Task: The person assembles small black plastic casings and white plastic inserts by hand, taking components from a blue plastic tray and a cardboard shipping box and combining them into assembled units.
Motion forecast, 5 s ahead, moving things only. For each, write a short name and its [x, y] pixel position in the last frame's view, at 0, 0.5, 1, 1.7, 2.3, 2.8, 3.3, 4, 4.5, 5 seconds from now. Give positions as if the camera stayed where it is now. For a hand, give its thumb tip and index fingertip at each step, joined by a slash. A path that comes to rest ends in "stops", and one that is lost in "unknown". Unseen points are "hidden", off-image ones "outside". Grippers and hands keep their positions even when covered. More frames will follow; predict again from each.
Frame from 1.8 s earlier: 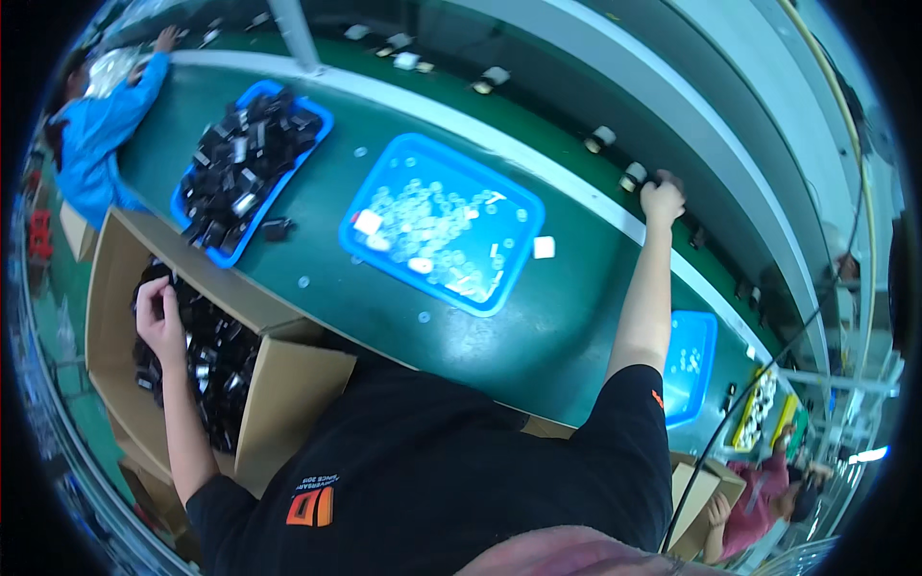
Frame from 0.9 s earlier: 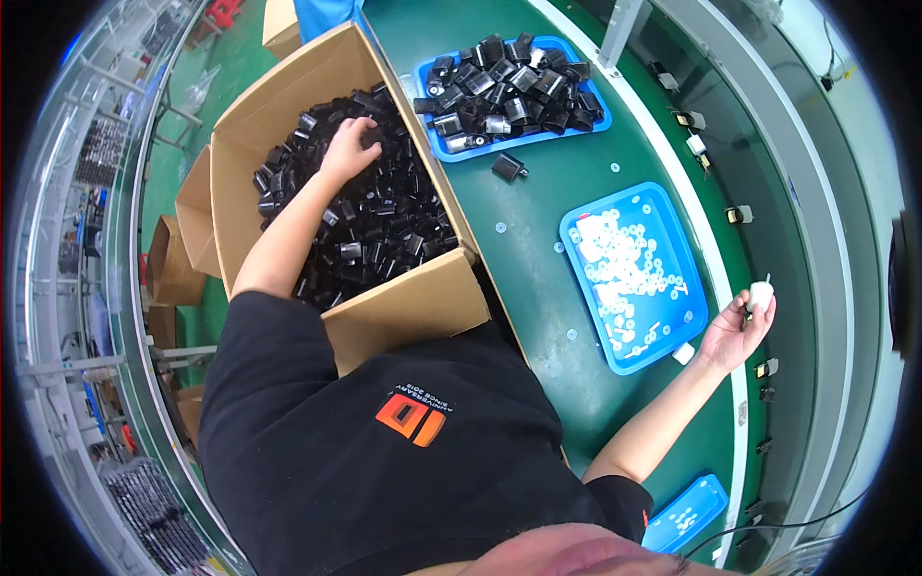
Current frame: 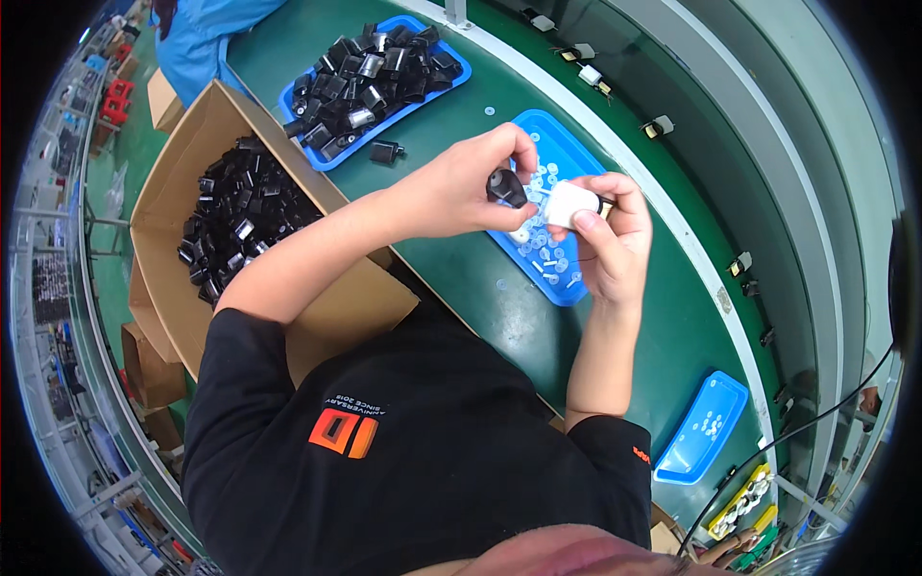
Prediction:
black plastic casing: [506, 187] [520, 184] [540, 186] [597, 216] [576, 188] [594, 169] [732, 219] [742, 247] [753, 288] [753, 288]
white insert with gold and black base: [576, 206] [581, 202] [580, 199] hidden hidden [570, 152] [721, 217] hidden hidden hidden
black plastic casing: hidden hidden hidden hidden hidden hidden hidden [258, 184] [246, 180] [494, 179]
white insert with gold and black base: [658, 127] [658, 127] [658, 127] [658, 127] [658, 127] [658, 127] [658, 127] [696, 192] [636, 150] [578, 205]
left hand: [517, 214]/[520, 176] [525, 213]/[541, 178] [537, 218]/[553, 176] [599, 257]/[637, 204] [574, 220]/[608, 159] [575, 207]/[571, 143] [302, 157]/[292, 123] [278, 202]/[274, 182] [265, 182]/[244, 167] [498, 184]/[512, 167]
right hand: [580, 219]/[590, 187] [563, 211]/[582, 188] [562, 208]/[570, 181] [616, 220]/[594, 195] [592, 214]/[599, 150] [569, 211]/[577, 155] [717, 220]/[728, 218] [737, 206]/[743, 196] [709, 202]/[717, 187] [577, 218]/[596, 183]

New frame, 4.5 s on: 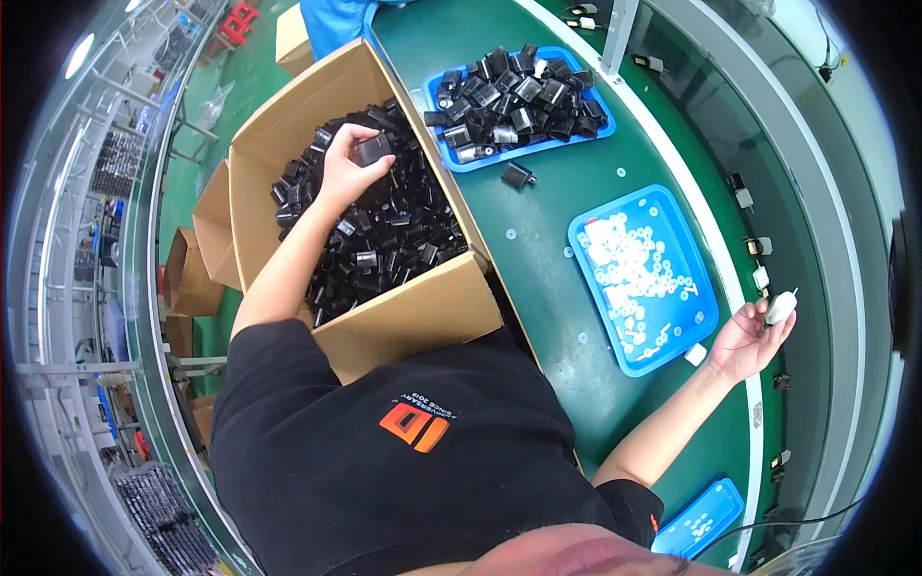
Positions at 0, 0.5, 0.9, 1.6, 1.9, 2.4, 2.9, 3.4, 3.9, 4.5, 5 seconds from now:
black plastic casing: [373, 150] [663, 277] [700, 299] [697, 285] [707, 297] [709, 333] [709, 332] [718, 274] [710, 275] [783, 272] [780, 342]
white insert with gold and black base: [778, 310] [684, 297] [699, 303] [698, 296] [702, 296] [697, 276] [691, 256] [684, 239] [681, 242] hidden hidden
white insert with gold and black base: [759, 246] [759, 246] [759, 246] [759, 246] [759, 246] [759, 246] [759, 246] [759, 246] [759, 246] [759, 246] [794, 348]
left hand: [391, 159]/[374, 137] [624, 254]/[643, 244] [647, 297]/[675, 262] [647, 289]/[677, 251] [656, 299]/[692, 265] [693, 355]/[733, 320] [688, 358]/[728, 321] [667, 299]/[704, 207] [678, 306]/[694, 226] [610, 249]/[647, 153] [376, 187]/[372, 170]
right hand: [777, 323]/[788, 311] [678, 307]/[702, 282] [690, 301]/[713, 292] [686, 293]/[705, 286] [691, 299]/[708, 279] [705, 327]/[701, 298] [725, 316]/[708, 281] [680, 301]/[692, 235] [671, 303]/[694, 250] [735, 252]/[747, 238] [788, 342]/[797, 353]

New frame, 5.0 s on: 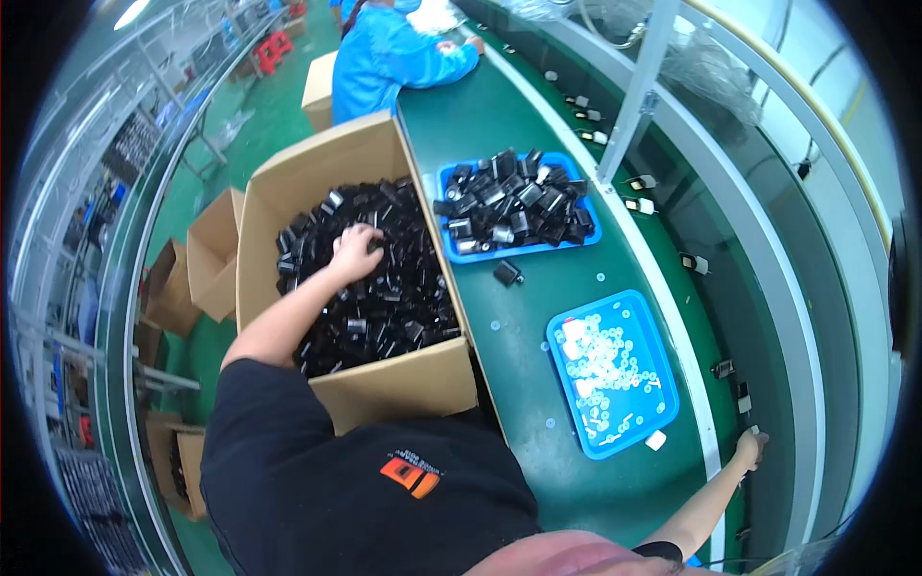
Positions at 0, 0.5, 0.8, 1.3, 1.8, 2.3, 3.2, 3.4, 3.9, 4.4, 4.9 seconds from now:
black plastic casing: hidden [373, 205] [374, 207] [517, 250] [637, 353] [637, 359] [661, 402] [658, 406] [659, 403] [659, 394] [655, 368]
white insert with gold and black base: [753, 432] [739, 442] [725, 419] [724, 406] [692, 417] [685, 394] hidden hidden hidden hidden [666, 343]
left hand: [379, 254]/[378, 237] [387, 221]/[377, 200] [381, 220]/[373, 199] [509, 262]/[544, 218] [635, 365]/[655, 348] [634, 375]/[654, 355] [650, 422]/[681, 392] [646, 429]/[679, 400] [650, 422]/[680, 391] [649, 414]/[679, 387] [633, 390]/[678, 330]
right hand: [750, 430]/[760, 439] [750, 451]/[756, 443] [741, 431]/[743, 419] [680, 391]/[711, 385] [664, 415]/[681, 404] [654, 389]/[670, 378] [658, 407]/[658, 383] [661, 403]/[662, 381] [659, 401]/[660, 385] [659, 400]/[660, 379] [647, 389]/[662, 338]

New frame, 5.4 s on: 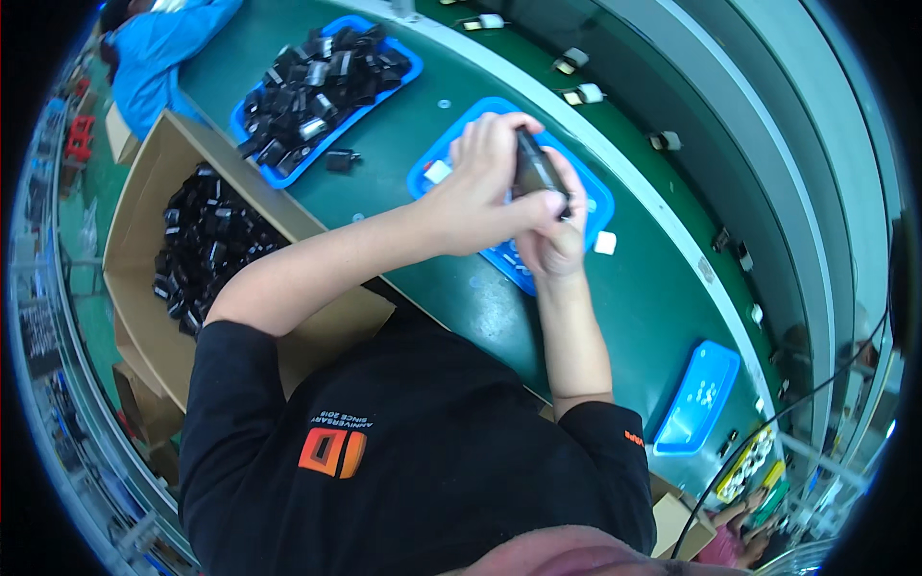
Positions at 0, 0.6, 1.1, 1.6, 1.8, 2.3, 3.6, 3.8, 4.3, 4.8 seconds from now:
black plastic casing: [537, 173] [694, 194] hidden hidden hidden hidden hidden hidden hidden hidden
black plastic casing: hidden hidden [214, 225] [194, 233] [201, 233] [536, 195] [583, 236] [578, 235] stops
white insert with gold and black base: [664, 140] [664, 140] [672, 170] [661, 226] [629, 309] [591, 215] hidden hidden hidden hidden
left hand: [547, 207]/[529, 124] [314, 159]/[304, 97] [229, 245]/[230, 216] [219, 223]/[205, 200] [262, 209]/[242, 160] [511, 209]/[541, 159] [582, 262]/[606, 206] [582, 266]/[603, 206] [577, 266]/[603, 206] [574, 263]/[600, 201]
right hand: [536, 218]/[541, 149] [685, 200]/[695, 185] [690, 147]/[709, 155] [716, 174]/[711, 155] [697, 176]/[692, 146] [582, 224]/[607, 200] [601, 226]/[580, 195] [593, 221]/[574, 189] [600, 225]/[576, 190] [580, 210]/[547, 165]

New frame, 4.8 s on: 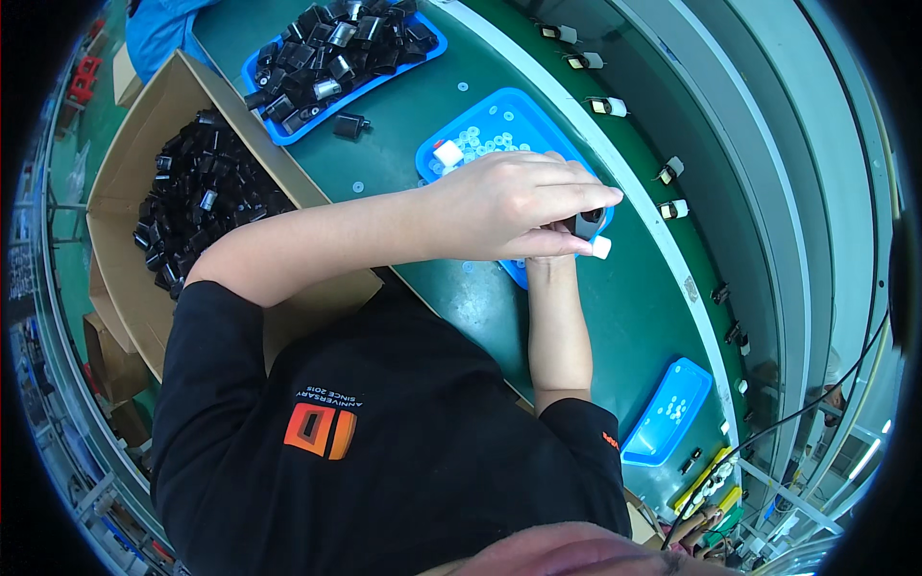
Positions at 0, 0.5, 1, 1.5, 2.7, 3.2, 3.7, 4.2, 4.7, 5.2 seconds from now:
black plastic casing: [588, 222] [575, 191] [560, 159] [633, 178] [733, 273] stops
black plastic casing: hidden hidden hidden hidden [226, 186] [228, 163] [447, 164] [503, 173] [524, 193] [595, 230]
white insert with gold and black base: [670, 170] [670, 170] [670, 170] [670, 170] [723, 207] [699, 204] [623, 262] [612, 219] [599, 217] [596, 195]
left hand: [580, 255]/[616, 199] [557, 219]/[594, 166] [553, 221]/[542, 109] [543, 214]/[538, 103] [233, 206]/[232, 183] [239, 163]/[220, 153] [449, 210]/[476, 146] [510, 209]/[540, 159] [535, 231]/[574, 178] [591, 267]/[627, 213]
right hand: [591, 206]/[565, 159] [585, 204]/[578, 141] [567, 191]/[543, 130] [541, 185]/[554, 138] [728, 217]/[731, 204] [703, 211]/[713, 191] [564, 240]/[589, 212] [554, 204]/[575, 182] [560, 208]/[571, 180] [595, 211]/[586, 191]

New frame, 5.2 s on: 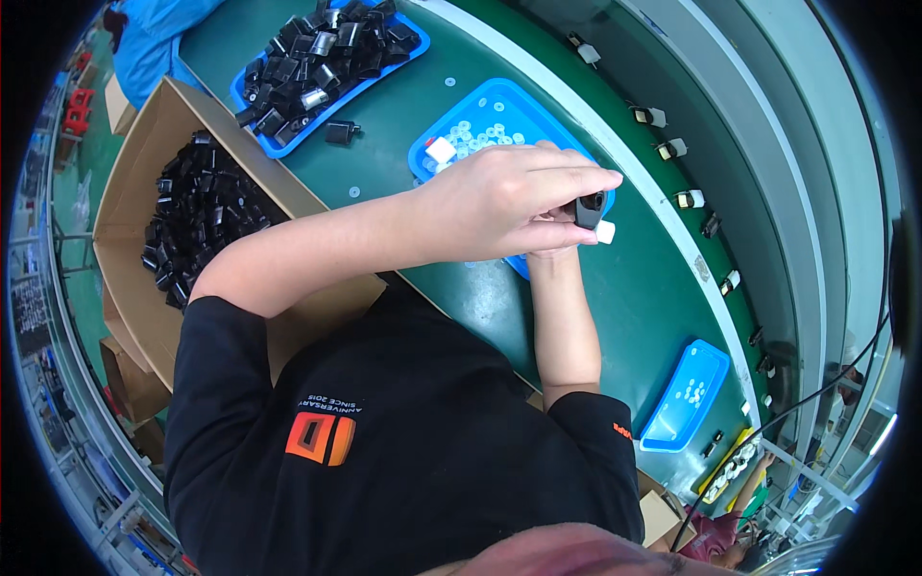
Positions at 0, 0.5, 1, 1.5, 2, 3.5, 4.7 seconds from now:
black plastic casing: [588, 209] [582, 209] [564, 158] [536, 117] [607, 113] stops
white insert with gold and black base: [552, 160] [547, 140] [540, 120] [550, 90] hidden hidden hidden
black plastic casing: hidden hidden hidden hidden hidden [250, 177] [503, 174]
white insert with gold and black base: [671, 148] [671, 148] [671, 148] [671, 148] [692, 174] [658, 148] [581, 194]
left hand: [582, 244]/[611, 184] [578, 239]/[605, 181] [547, 205]/[549, 90] [517, 145]/[489, 80] [326, 136]/[331, 83] [258, 191]/[257, 175] [491, 193]/[521, 156]
right hand: [585, 189]/[574, 170] [616, 217]/[591, 171] [567, 195]/[553, 119] [546, 134]/[562, 95] [678, 171]/[685, 180] [671, 160]/[673, 141] [555, 198]/[565, 177]

